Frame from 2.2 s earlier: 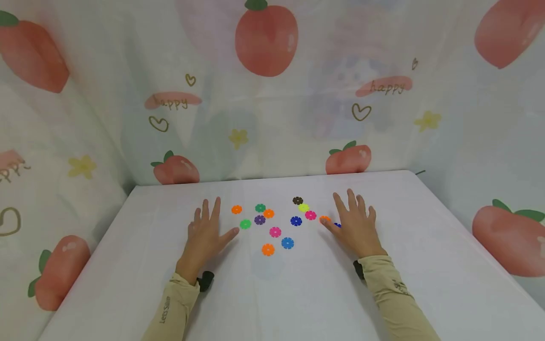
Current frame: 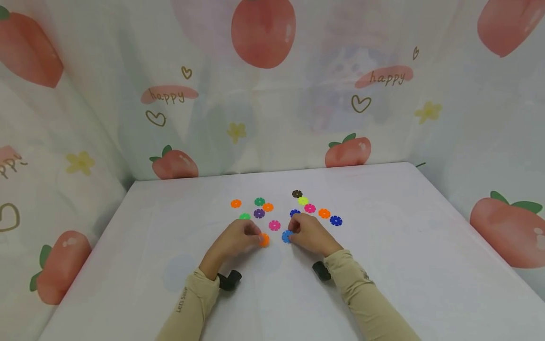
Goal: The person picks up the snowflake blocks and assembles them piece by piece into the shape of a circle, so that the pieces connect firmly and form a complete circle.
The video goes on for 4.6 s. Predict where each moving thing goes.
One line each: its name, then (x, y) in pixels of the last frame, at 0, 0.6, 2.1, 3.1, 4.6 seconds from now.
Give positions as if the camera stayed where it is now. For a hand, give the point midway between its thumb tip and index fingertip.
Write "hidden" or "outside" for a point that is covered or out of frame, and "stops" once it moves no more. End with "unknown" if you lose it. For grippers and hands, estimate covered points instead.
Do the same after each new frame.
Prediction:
orange snowflake block: (264, 241) (252, 225) (269, 228) (261, 226) (257, 231)
light blue snowflake block: (287, 236) (290, 231) (278, 227) (270, 224) (265, 230)
left hand: (271, 237) (260, 222) (279, 231) (271, 228) (266, 234)
right hand: (298, 234) (302, 226) (290, 223) (301, 214) (347, 218)

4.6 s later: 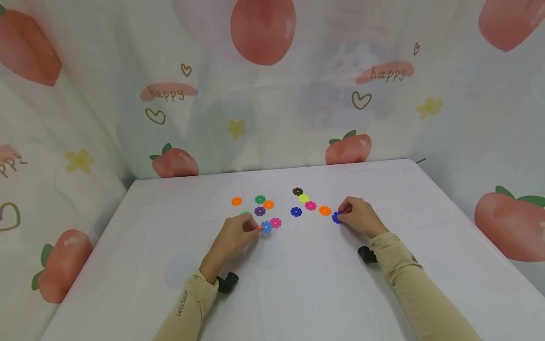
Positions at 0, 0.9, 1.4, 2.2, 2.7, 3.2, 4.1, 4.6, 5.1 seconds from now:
orange snowflake block: (258, 229) (258, 228) (260, 226) (264, 225) (265, 225) (265, 225) (259, 237) (253, 238) (250, 237)
dark blue snowflake block: (337, 218) (305, 217) (290, 220) (280, 222) (280, 222) (279, 223) (271, 227) (263, 223) (260, 223)
right hand: (348, 215) (315, 214) (301, 219) (293, 223) (293, 223) (292, 224) (283, 226) (281, 216) (283, 219)

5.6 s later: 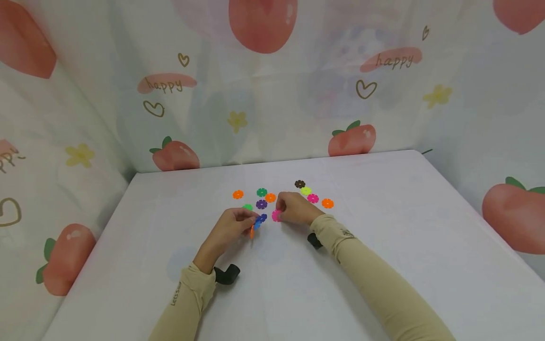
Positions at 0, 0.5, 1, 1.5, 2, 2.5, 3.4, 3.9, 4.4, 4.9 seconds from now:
orange snowflake block: (252, 232) (253, 232) (254, 233) (255, 234) (253, 232) (255, 232) (262, 251) stops
light blue snowflake block: (257, 224) (257, 226) (258, 225) (260, 226) (259, 225) (259, 225) (257, 243) stops
dark blue snowflake block: (261, 218) (262, 219) (262, 219) (265, 220) (263, 218) (263, 218) (261, 233) stops
pink snowflake block: (277, 215) (275, 216) (274, 213) (272, 215) (273, 213) (271, 213) (266, 226) stops
right hand: (287, 213) (285, 213) (285, 209) (283, 210) (282, 209) (282, 211) (276, 219) (287, 208) (307, 201) (309, 203)

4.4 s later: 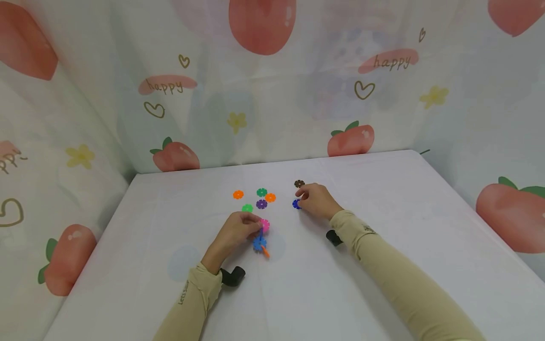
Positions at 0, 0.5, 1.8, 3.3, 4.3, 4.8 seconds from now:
dark blue snowflake block: (297, 204) (298, 203) (277, 215) (276, 220) (271, 218) (271, 219)
right hand: (307, 200) (309, 203) (288, 214) (287, 221) (281, 221) (283, 218)

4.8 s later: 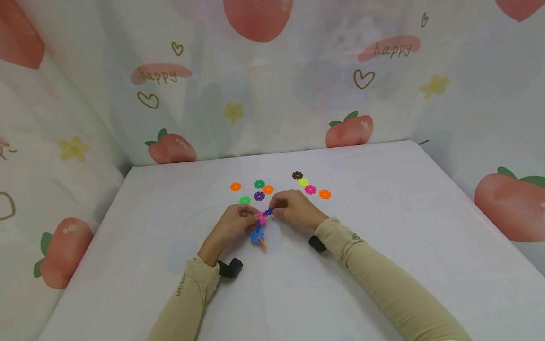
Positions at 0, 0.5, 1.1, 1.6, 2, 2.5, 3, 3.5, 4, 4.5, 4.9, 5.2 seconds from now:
orange snowflake block: (263, 244) (263, 245) (271, 248) (272, 249) (272, 249) (273, 248) (272, 248) (270, 249) (267, 249) (268, 248) (278, 251) (279, 254)
light blue snowflake block: (257, 236) (257, 236) (261, 243) (263, 246) (262, 246) (263, 245) (263, 244) (262, 244) (259, 244) (260, 244) (268, 249) (268, 252)
dark blue snowflake block: (258, 226) (259, 227) (260, 235) (260, 238) (261, 237) (261, 237) (261, 237) (259, 236) (258, 236) (258, 236) (264, 241) (263, 243)
pink snowflake block: (262, 219) (262, 219) (260, 226) (259, 230) (260, 230) (261, 230) (262, 229) (261, 229) (261, 229) (260, 228) (260, 233) (259, 236)
dark blue snowflake block: (268, 212) (268, 212) (263, 217) (262, 219) (262, 218) (261, 219) (264, 218) (265, 217) (265, 217) (263, 217) (262, 224) (262, 226)
orange snowflake block: (324, 194) (324, 194) (324, 194) (324, 194) (322, 192) (299, 196) (279, 206) (273, 212) (271, 213) (269, 214) (267, 217) (264, 219)
right hand: (281, 211) (282, 209) (321, 188) (336, 193) (334, 190) (309, 194) (287, 203) (282, 207) (281, 209) (279, 212) stops

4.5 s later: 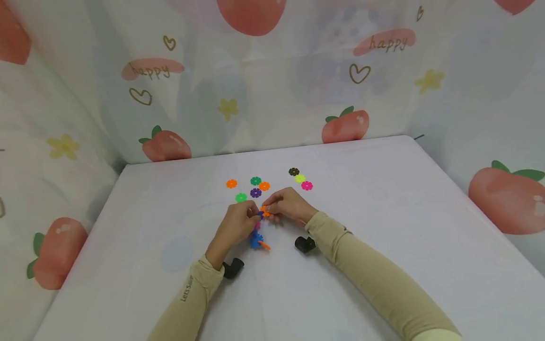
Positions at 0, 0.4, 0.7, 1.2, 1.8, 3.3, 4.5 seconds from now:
orange snowflake block: (265, 245) (275, 248) stops
light blue snowflake block: (256, 242) (264, 246) (264, 249) stops
dark blue snowflake block: (255, 233) (260, 238) (260, 240) stops
dark blue snowflake block: (259, 214) (258, 221) (258, 223) stops
magenta snowflake block: (307, 186) (307, 186) (307, 186) (307, 186) hidden (295, 190) (269, 210)
right hand: (275, 209) (274, 209) (273, 211) (274, 206) (304, 180) (306, 189) (279, 211)

